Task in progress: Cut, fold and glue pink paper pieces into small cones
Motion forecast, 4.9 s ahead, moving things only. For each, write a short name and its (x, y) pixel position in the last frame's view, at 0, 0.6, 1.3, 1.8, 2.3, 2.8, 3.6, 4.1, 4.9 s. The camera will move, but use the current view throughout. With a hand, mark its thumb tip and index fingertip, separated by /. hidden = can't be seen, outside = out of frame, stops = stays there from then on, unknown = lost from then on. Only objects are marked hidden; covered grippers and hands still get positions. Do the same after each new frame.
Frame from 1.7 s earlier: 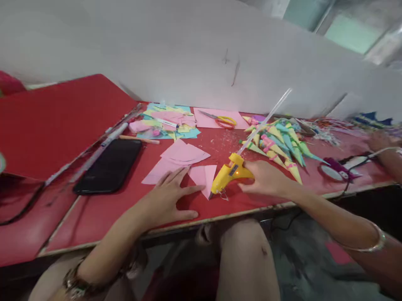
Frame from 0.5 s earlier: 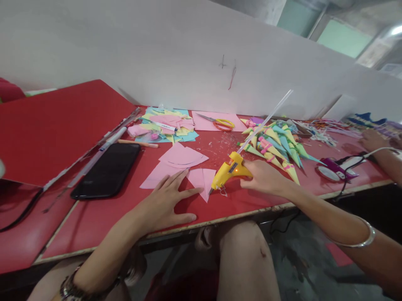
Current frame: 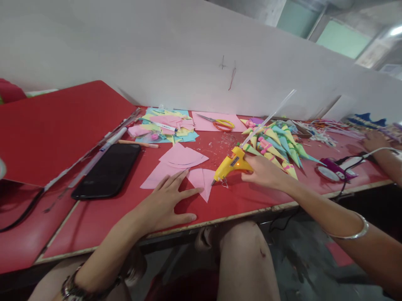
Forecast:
yellow hot glue gun: (231, 163) (233, 156) (233, 156) (229, 172) (231, 161) (235, 149) (237, 146) stops
pink paper cone piece: (202, 182) (202, 181) (202, 181) (201, 181) (202, 181) (202, 181) (200, 181) (202, 175) (195, 174)
right hand: (243, 173)/(241, 168) (243, 165)/(245, 162) (244, 167)/(244, 163) (243, 181)/(241, 178) (243, 170)/(242, 166) (241, 159)/(243, 153) (243, 162)/(247, 156) (248, 164)/(242, 162) (195, 177)/(191, 175)

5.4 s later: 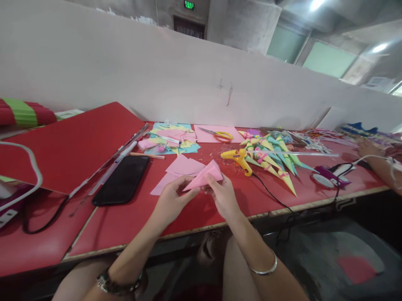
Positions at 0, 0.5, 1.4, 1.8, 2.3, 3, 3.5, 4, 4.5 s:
pink paper cone piece: (205, 176) (205, 177) (201, 179) (202, 179) (203, 179) (201, 179) (199, 180) (198, 181) (190, 181)
left hand: (201, 188)/(201, 183) (195, 182)/(193, 192) (182, 176)/(186, 187) (182, 178)/(181, 181) (181, 177)/(180, 180) (172, 175)/(176, 182) (194, 183)/(192, 195) (190, 181)/(187, 194) (183, 178)/(183, 186)
right hand: (206, 175)/(206, 178) (200, 181)/(202, 182) (198, 184)/(199, 189) (199, 184)/(200, 189) (199, 183)/(200, 190) (200, 183)/(201, 191) (199, 182)/(198, 184) (205, 178)/(202, 188) (202, 182)/(196, 185)

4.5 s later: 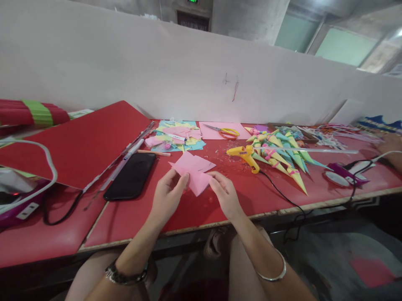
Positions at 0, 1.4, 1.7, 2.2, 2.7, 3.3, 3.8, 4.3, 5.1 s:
pink paper cone piece: (195, 178) (195, 211) (195, 211) (194, 210) (193, 209) (193, 205) (196, 208) (194, 189) (186, 167)
left hand: (188, 175)/(188, 183) (201, 193)/(190, 201) (201, 190)/(190, 200) (200, 189)/(188, 200) (198, 186)/(186, 198) (197, 185)/(185, 196) (204, 191)/(199, 199) (196, 189)/(191, 195) (195, 180)/(191, 188)
right hand: (208, 179)/(202, 181) (209, 179)/(207, 185) (216, 173)/(211, 176) (209, 181)/(208, 177) (218, 172)/(220, 191) (215, 173)/(216, 192) (200, 187)/(201, 186) (213, 174)/(212, 184) (195, 186)/(194, 191)

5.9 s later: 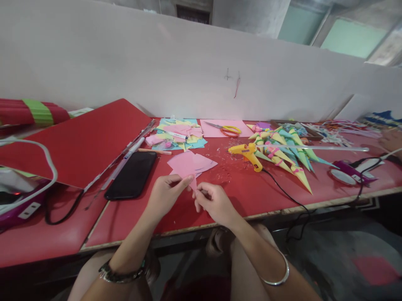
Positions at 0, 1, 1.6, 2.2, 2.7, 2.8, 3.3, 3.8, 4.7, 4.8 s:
pink paper cone piece: (186, 168) (188, 169) (176, 172) (177, 172) (179, 173) (182, 172) (182, 178) (183, 180) (174, 181) (172, 180)
left hand: (193, 178)/(188, 192) (191, 180)/(186, 191) (188, 179)/(180, 192) (189, 178)/(180, 191) (192, 181)/(186, 194) (196, 183)/(189, 197) (183, 174)/(175, 195) (178, 171)/(173, 189) (192, 185)/(190, 190) (190, 183)/(187, 188)
right hand: (195, 194)/(195, 201) (193, 192)/(196, 204) (190, 196)/(185, 208) (196, 203)/(192, 211) (195, 195)/(195, 207) (193, 195)/(193, 210) (190, 200)/(189, 217) (189, 202)/(188, 220) (184, 205)/(183, 224) (183, 206)/(185, 224)

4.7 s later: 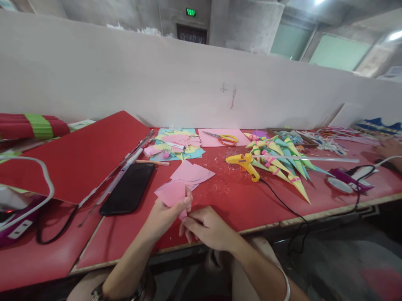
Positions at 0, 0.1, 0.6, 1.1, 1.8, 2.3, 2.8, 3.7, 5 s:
yellow hot glue gun: (242, 161) (242, 161) (242, 161) (242, 161) (242, 161) (242, 161) (242, 161) (247, 162) (252, 162)
pink paper cone piece: (172, 195) (170, 194) (166, 190) (179, 186) (188, 181) (181, 176) (174, 175) (167, 179) (171, 184)
left hand: (190, 199)/(187, 203) (188, 197)/(185, 202) (185, 191)/(181, 199) (193, 190)/(191, 199) (192, 190)/(191, 192) (185, 184)/(176, 200) (170, 181)/(164, 188) (171, 189)/(165, 191) (171, 194)/(166, 201)
right hand: (182, 220)/(181, 240) (181, 221)/(182, 240) (184, 224)/(185, 239) (182, 217)/(184, 236) (189, 204)/(190, 223) (190, 207)/(191, 222) (189, 212)/(192, 227) (252, 171)/(252, 168) unknown

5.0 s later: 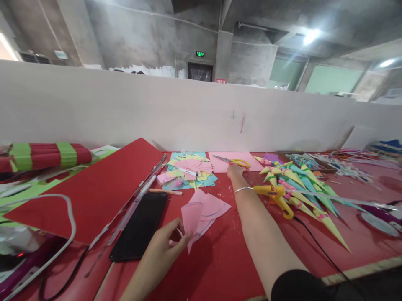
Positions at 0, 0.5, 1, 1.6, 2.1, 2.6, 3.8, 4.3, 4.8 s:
pink paper cone piece: (191, 219) (193, 220) (188, 224) (193, 201) (197, 190) (174, 191) (173, 199) (171, 198) (177, 203)
scissors with yellow and red handles: (232, 161) (228, 163) (224, 164) (258, 184) (242, 220) hidden (228, 239) (228, 247) (227, 240)
left hand: (191, 233)/(185, 240) (193, 233)/(188, 240) (189, 235)/(191, 236) (197, 205)/(190, 217) (199, 193)/(200, 207) (176, 196)/(170, 207) (180, 202)/(169, 217) (174, 201)/(162, 218) (183, 208)/(169, 222)

